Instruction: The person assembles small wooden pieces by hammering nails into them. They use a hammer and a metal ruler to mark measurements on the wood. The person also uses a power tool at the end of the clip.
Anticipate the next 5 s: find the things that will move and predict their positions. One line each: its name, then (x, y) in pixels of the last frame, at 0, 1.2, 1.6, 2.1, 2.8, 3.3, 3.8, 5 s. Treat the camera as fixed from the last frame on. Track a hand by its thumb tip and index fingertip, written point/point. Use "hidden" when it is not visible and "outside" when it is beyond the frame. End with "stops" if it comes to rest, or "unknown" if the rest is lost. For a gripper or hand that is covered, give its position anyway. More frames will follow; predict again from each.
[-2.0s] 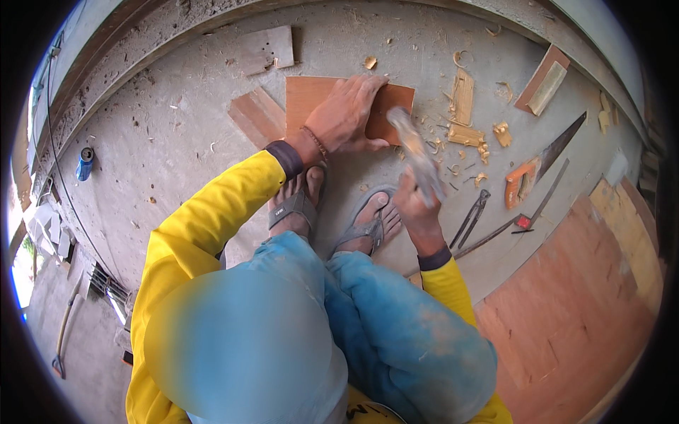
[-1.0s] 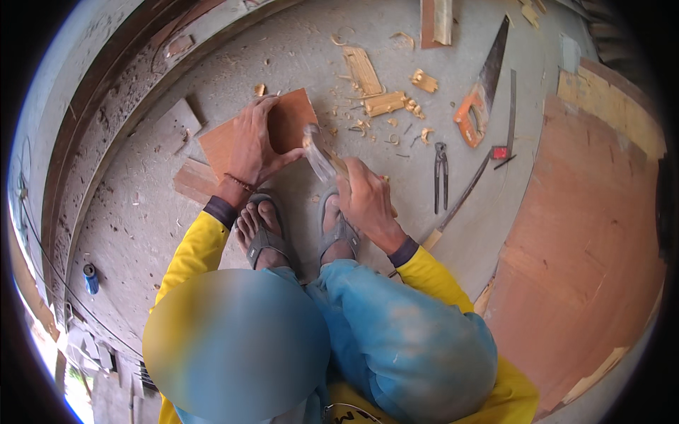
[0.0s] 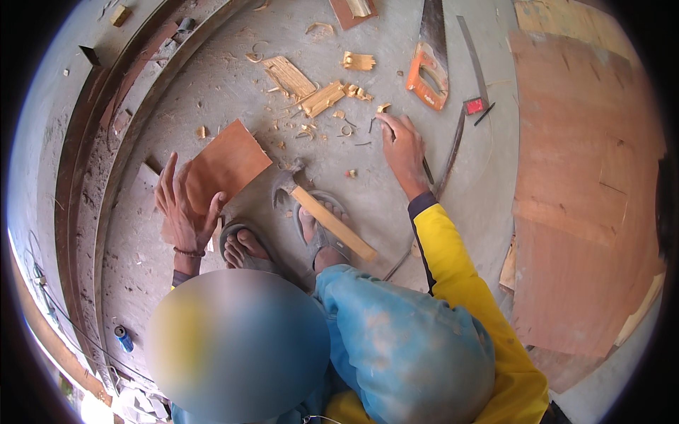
claw hammer with wooden handle: (316, 209) (316, 209) (316, 209) (340, 204) (383, 199) (367, 187) (356, 192) (358, 199)
small metal nail: (371, 125) (391, 150) (343, 173) (336, 165) (328, 155) (325, 155) (322, 157) (295, 176)
left hand: (222, 191)/(187, 160) (196, 199)/(180, 193) (334, 177)/(335, 170) (322, 147)/(324, 144) (315, 170)/(317, 161) (311, 177)/(318, 163) (312, 178)/(317, 164) (320, 188)/(316, 183)
right hand: (383, 127)/(380, 117) (392, 147)/(388, 148) (347, 176)/(347, 176) (344, 231)/(353, 209) (375, 215)/(375, 218) (361, 201)/(363, 198) (356, 202)/(361, 193) (359, 193)/(361, 173)

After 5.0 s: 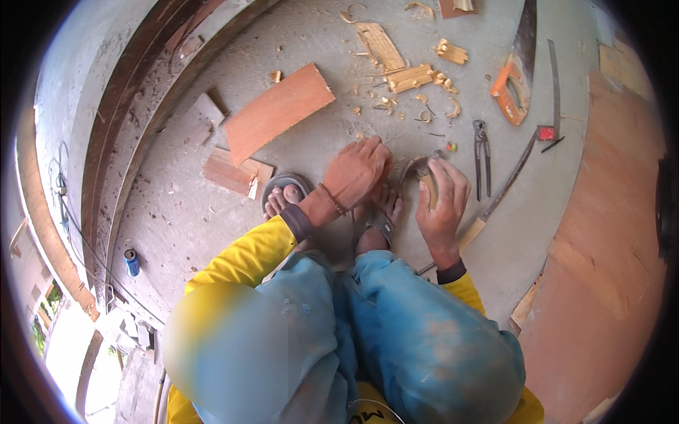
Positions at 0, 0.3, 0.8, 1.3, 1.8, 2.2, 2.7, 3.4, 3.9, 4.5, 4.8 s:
plywood rectangle with wooden handle: (278, 111) (278, 111) (268, 140) (270, 131) (279, 124) (291, 138) (300, 107) (299, 105) (311, 97) (307, 137) (298, 135)
left hand: (384, 165)/(382, 159) (325, 153)/(318, 152) (218, 145)/(234, 134) (231, 112)/(269, 93) (267, 109)/(284, 110) (273, 98)/(293, 102) (277, 65)/(293, 74) (286, 74)/(301, 79) (307, 88)/(312, 70) (306, 127)/(300, 100) (308, 124)/(303, 99)
right hand: (422, 182)/(430, 162) (373, 149)/(369, 141) (393, 76)/(378, 88) (283, 146)/(305, 128) (283, 129)/(311, 123) (299, 126)/(329, 121) (349, 70)/(362, 53) (308, 108)/(342, 107) (324, 95)/(341, 95) (351, 120)/(354, 113) (344, 120)/(355, 118)

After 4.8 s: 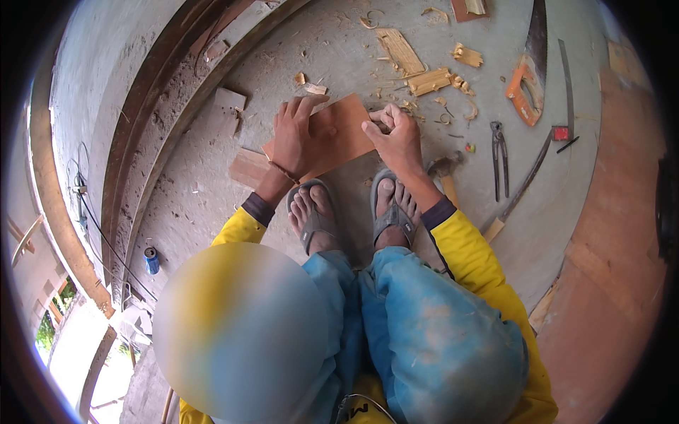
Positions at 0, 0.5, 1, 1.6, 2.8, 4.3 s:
small metal nail: hidden hidden (361, 118) (356, 124) (350, 127) (353, 131)
left hand: (331, 126)/(325, 102) (347, 134)/(346, 124) (350, 135)/(348, 124) (354, 136)/(352, 126) stops
right hand: (365, 122)/(376, 120) (388, 116)/(388, 118) (365, 119)/(366, 113) (364, 123)/(366, 119) stops

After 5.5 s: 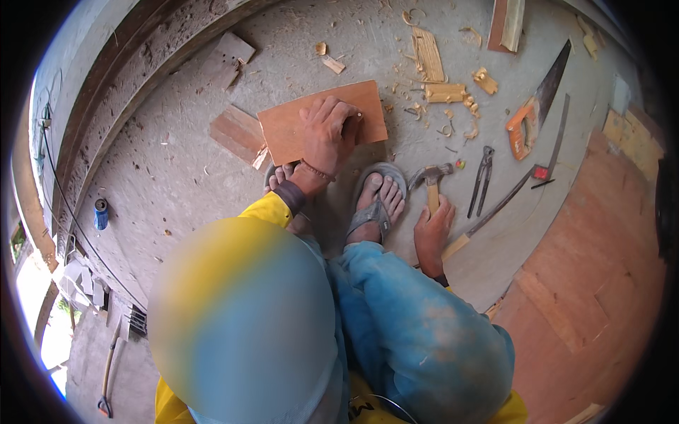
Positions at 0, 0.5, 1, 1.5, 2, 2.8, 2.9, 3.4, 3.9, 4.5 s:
claw hammer with wooden handle: (433, 195) (414, 164) (400, 154) (407, 149) (408, 154) (396, 148) (403, 146) (404, 142) (420, 167) (410, 160)
left hand: (356, 119)/(358, 114) (355, 119)/(355, 115) (356, 122)/(355, 116) (359, 121)/(357, 114) (358, 120)/(358, 117) (361, 120)/(357, 115) (367, 127)/(358, 106) (377, 140)/(353, 82) (383, 142)/(359, 82) (376, 139)/(353, 80)
right hand: (424, 209)/(440, 195) (409, 181)/(419, 158) (399, 173)/(405, 149) (402, 169)/(408, 149) (404, 173)/(407, 149) (398, 168)/(402, 147) (403, 168)/(408, 149) (404, 164)/(409, 140) (406, 177)/(415, 155) (398, 167)/(406, 148)

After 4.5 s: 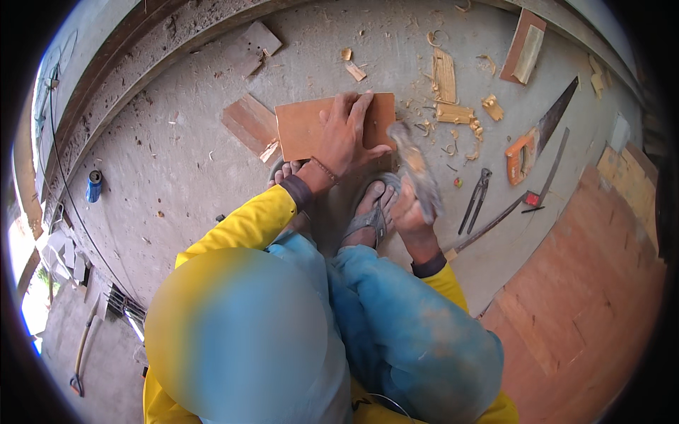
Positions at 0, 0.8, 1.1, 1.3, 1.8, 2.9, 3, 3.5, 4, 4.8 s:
claw hammer with wooden handle: (416, 175) (407, 157) (397, 153) (408, 173) (428, 214) (428, 214) (428, 214) (428, 214) (428, 214) (425, 209)
small metal nail: (451, 167) (451, 167) (451, 167) (451, 167) (451, 167) (451, 157) (395, 147) (365, 134) (367, 131) (367, 129)
left hand: (382, 151)/(369, 92) (379, 153)/(368, 94) (379, 151)/(369, 93) (372, 151)/(371, 104) (358, 153)/(362, 133) (341, 144)/(345, 131) (345, 143)/(349, 134) (350, 138)/(354, 129) (344, 146)/(358, 129) (342, 146)/(360, 129)
right hand: (401, 180)/(410, 163) (395, 174)/(402, 162) (390, 167)/(396, 158) (402, 188)/(415, 177) (449, 190)/(453, 186) (440, 156)/(445, 150) (396, 151)/(401, 143) (371, 138)/(375, 133) (376, 136)/(379, 129) (418, 209)/(434, 199)

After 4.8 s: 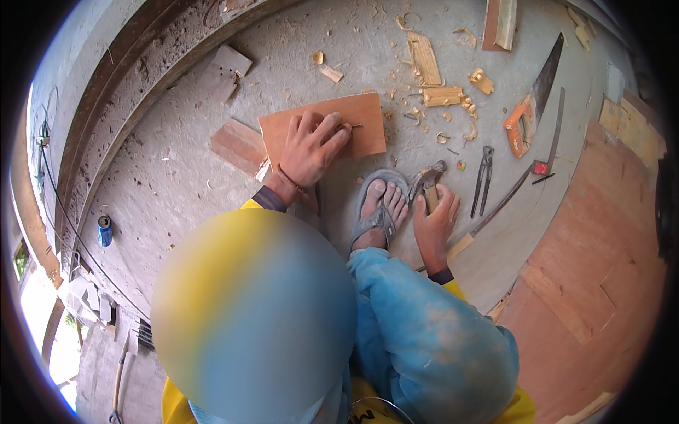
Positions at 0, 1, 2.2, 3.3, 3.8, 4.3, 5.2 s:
claw hammer with wooden handle: (432, 196) (392, 153) (403, 155) (413, 157) (426, 181) (430, 183) (439, 190)
plywood rectangle with wooden handle: (323, 130) (322, 132) (322, 130) (321, 127) (318, 130) (334, 118) (343, 125)
small metal nail: (355, 126) (357, 128) (357, 124) (356, 123) (339, 124) (318, 125) (351, 124)
left hand: (335, 148)/(348, 128) (339, 149)/(350, 131) (339, 146)/(351, 129) (339, 143)/(350, 128) (336, 143)/(341, 128) (313, 126)/(313, 118) (349, 126)/(350, 119)
right hand: (425, 198)/(440, 184) (394, 170)/(399, 152) (397, 171)/(404, 153) (404, 174)/(413, 158) (420, 175)/(434, 157) (369, 132)/(372, 124) (392, 129)/(401, 113)

